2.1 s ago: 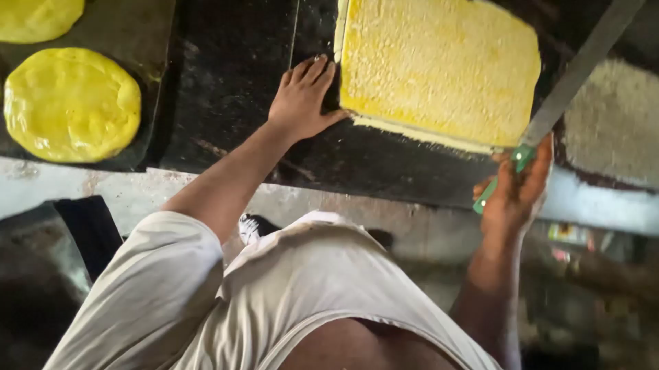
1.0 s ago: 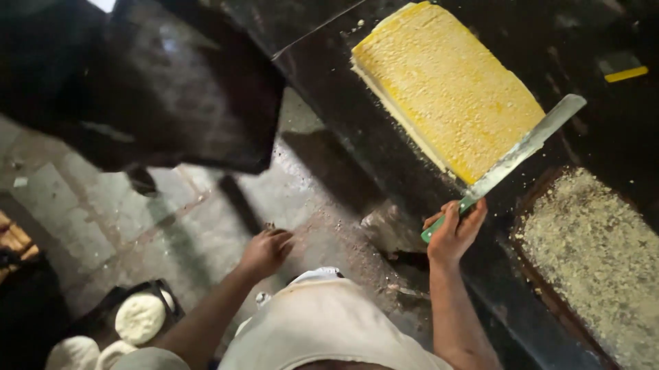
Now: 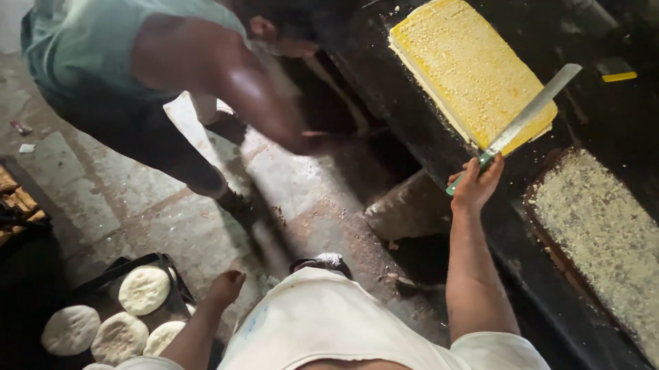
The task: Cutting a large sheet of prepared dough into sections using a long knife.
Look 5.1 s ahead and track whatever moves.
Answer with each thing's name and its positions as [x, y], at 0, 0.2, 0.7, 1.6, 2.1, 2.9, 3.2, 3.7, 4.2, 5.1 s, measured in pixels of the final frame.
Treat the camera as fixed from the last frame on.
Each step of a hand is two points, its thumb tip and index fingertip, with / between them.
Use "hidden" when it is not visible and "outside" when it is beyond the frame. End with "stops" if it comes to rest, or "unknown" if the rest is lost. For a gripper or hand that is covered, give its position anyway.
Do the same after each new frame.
long knife with green handle: [516, 126] [519, 123] [519, 125] [520, 135] [523, 136] [510, 145] [494, 147] [495, 176] [413, 139] [398, 117]
left hand: [246, 273]/[240, 273] [228, 285]/[225, 293] [230, 302]/[223, 306] [237, 291]/[234, 296] [239, 294]/[233, 297] [237, 291]/[230, 289] [233, 253]/[227, 253] [291, 119]/[292, 104] [336, 102]/[346, 78] [345, 140]/[357, 112]
right hand: [475, 161]/[497, 150] [477, 157]/[501, 145] [477, 161]/[501, 149] [478, 171]/[501, 159] [482, 173]/[505, 160] [468, 187]/[488, 171] [453, 188]/[473, 174] [443, 214]/[468, 207] [386, 166]/[410, 158] [374, 136]/[393, 133]

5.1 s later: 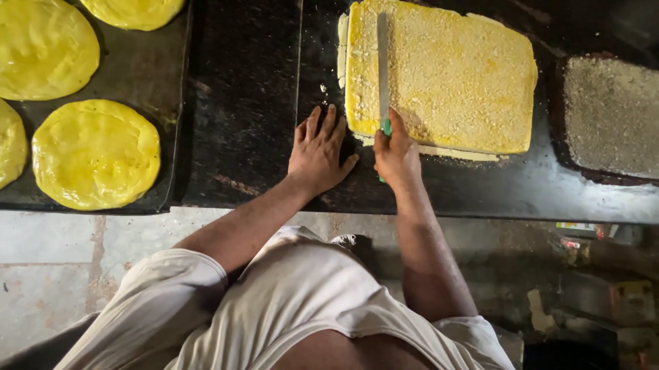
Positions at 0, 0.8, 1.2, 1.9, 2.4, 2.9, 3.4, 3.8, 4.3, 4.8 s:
long knife with green handle: [384, 92] [392, 95] [393, 99] [394, 114] [394, 116] [392, 119] [392, 131] [391, 146] [388, 155] [411, 146]
left hand: [356, 158]/[341, 116] [364, 165]/[350, 124] [368, 166]/[354, 126] [368, 167]/[355, 126] [369, 166]/[356, 126] [367, 165]/[355, 125] [367, 166]/[355, 125] [368, 166]/[355, 128] [364, 164]/[351, 125] [363, 162]/[349, 123]
right hand: [377, 132]/[388, 110] [385, 137]/[400, 114] [387, 142]/[402, 120] [387, 159]/[401, 136] [386, 161]/[400, 138] [384, 166]/[400, 139] [386, 179]/[401, 155] [384, 194]/[398, 168] [381, 205]/[395, 178] [391, 202]/[411, 178]

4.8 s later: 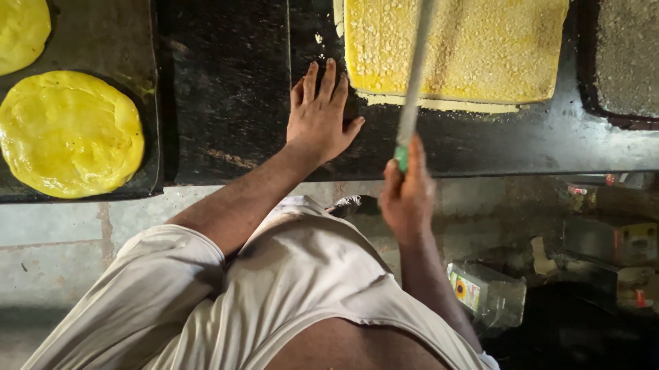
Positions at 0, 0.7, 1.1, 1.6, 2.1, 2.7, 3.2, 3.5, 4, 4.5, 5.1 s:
long knife with green handle: [412, 98] [413, 31] [400, 9] [401, 8] [399, 8] [400, 8] [405, 6] [402, 8] [398, 2] [398, 7] [394, 23]
right hand: [390, 162]/[412, 134] [403, 87]/[420, 54] [396, 56]/[405, 29] [397, 49]/[410, 23] [396, 48]/[408, 23] [396, 47]/[410, 21] [400, 45]/[415, 18] [400, 48]/[412, 22] [394, 42]/[405, 16] [395, 49]/[406, 21] [390, 72]/[405, 43]

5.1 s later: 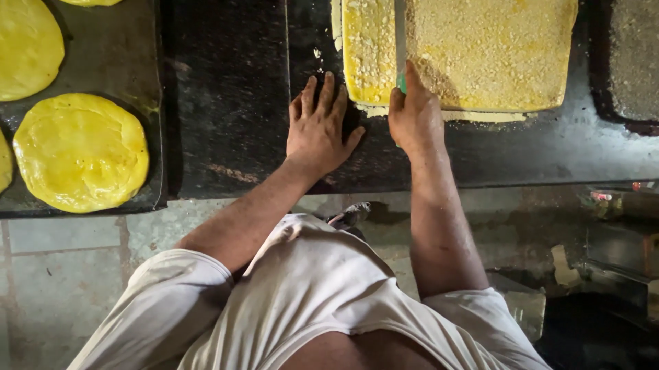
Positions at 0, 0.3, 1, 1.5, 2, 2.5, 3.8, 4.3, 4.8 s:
long knife with green handle: [401, 43] [398, 48] [398, 60] [397, 66] [396, 76] [396, 86] [466, 71] [416, 59] [390, 60]
left hand: [361, 131]/[341, 85] [358, 130]/[339, 83] [357, 126]/[338, 77] [356, 119]/[336, 70] [355, 116]/[336, 68] [353, 114]/[333, 64] [346, 108]/[327, 58] [350, 110]/[331, 60] [349, 104]/[329, 53]
right hand: [396, 92]/[412, 62] [394, 94]/[408, 63] [394, 108]/[408, 78] [391, 117]/[406, 86] [391, 127]/[406, 97] [389, 136]/[404, 104] [441, 122]/[474, 87] [404, 115]/[427, 80] [381, 112]/[397, 82]

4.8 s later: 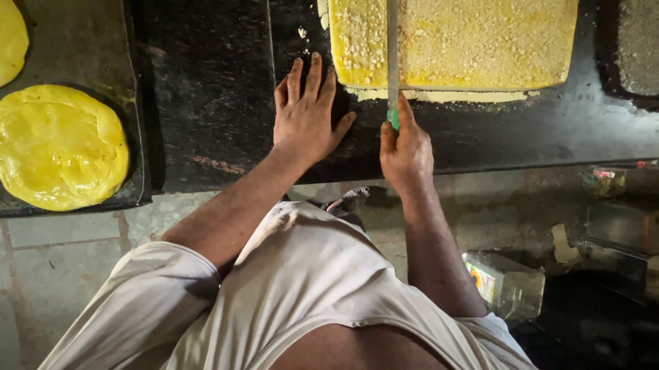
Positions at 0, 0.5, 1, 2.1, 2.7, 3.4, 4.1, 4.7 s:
long knife with green handle: [392, 71] [393, 69] [393, 78] [381, 67] [377, 73] [445, 36] outside outside
left hand: [352, 116]/[330, 67] [353, 115]/[331, 67] [356, 112]/[332, 64] [357, 113]/[335, 63] [353, 112]/[332, 63] [355, 111]/[334, 61] [354, 102]/[330, 54] [352, 103]/[327, 55]
right hand: [386, 123]/[401, 92] [385, 121]/[402, 89] [388, 130]/[402, 98] [374, 118]/[390, 86] [370, 126]/[385, 95] [429, 96]/[453, 63] [404, 14]/outside [399, 12]/outside

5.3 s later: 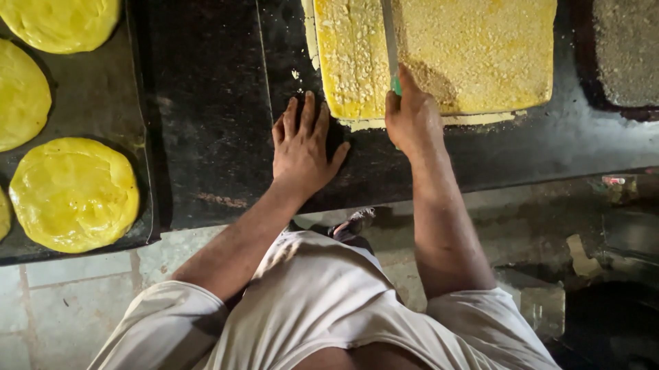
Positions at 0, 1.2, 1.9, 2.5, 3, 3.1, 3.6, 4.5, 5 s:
long knife with green handle: [391, 47] [398, 90] [396, 91] [401, 87] [394, 87] [394, 91] [390, 98] [454, 51] [455, 43]
left hand: [346, 147]/[323, 102] [347, 136]/[326, 91] [346, 137]/[325, 91] [347, 136]/[325, 87] [344, 135]/[322, 88] [342, 132]/[320, 86] [340, 127]/[316, 81] [334, 123]/[311, 72] [307, 129]/[290, 78]
right hand: [392, 93]/[405, 62] [394, 141]/[407, 111] [391, 142]/[405, 113] [395, 134]/[411, 105] [388, 134]/[403, 106] [386, 138]/[402, 110] [385, 151]/[397, 122] [431, 119]/[455, 83] [435, 102]/[455, 69]

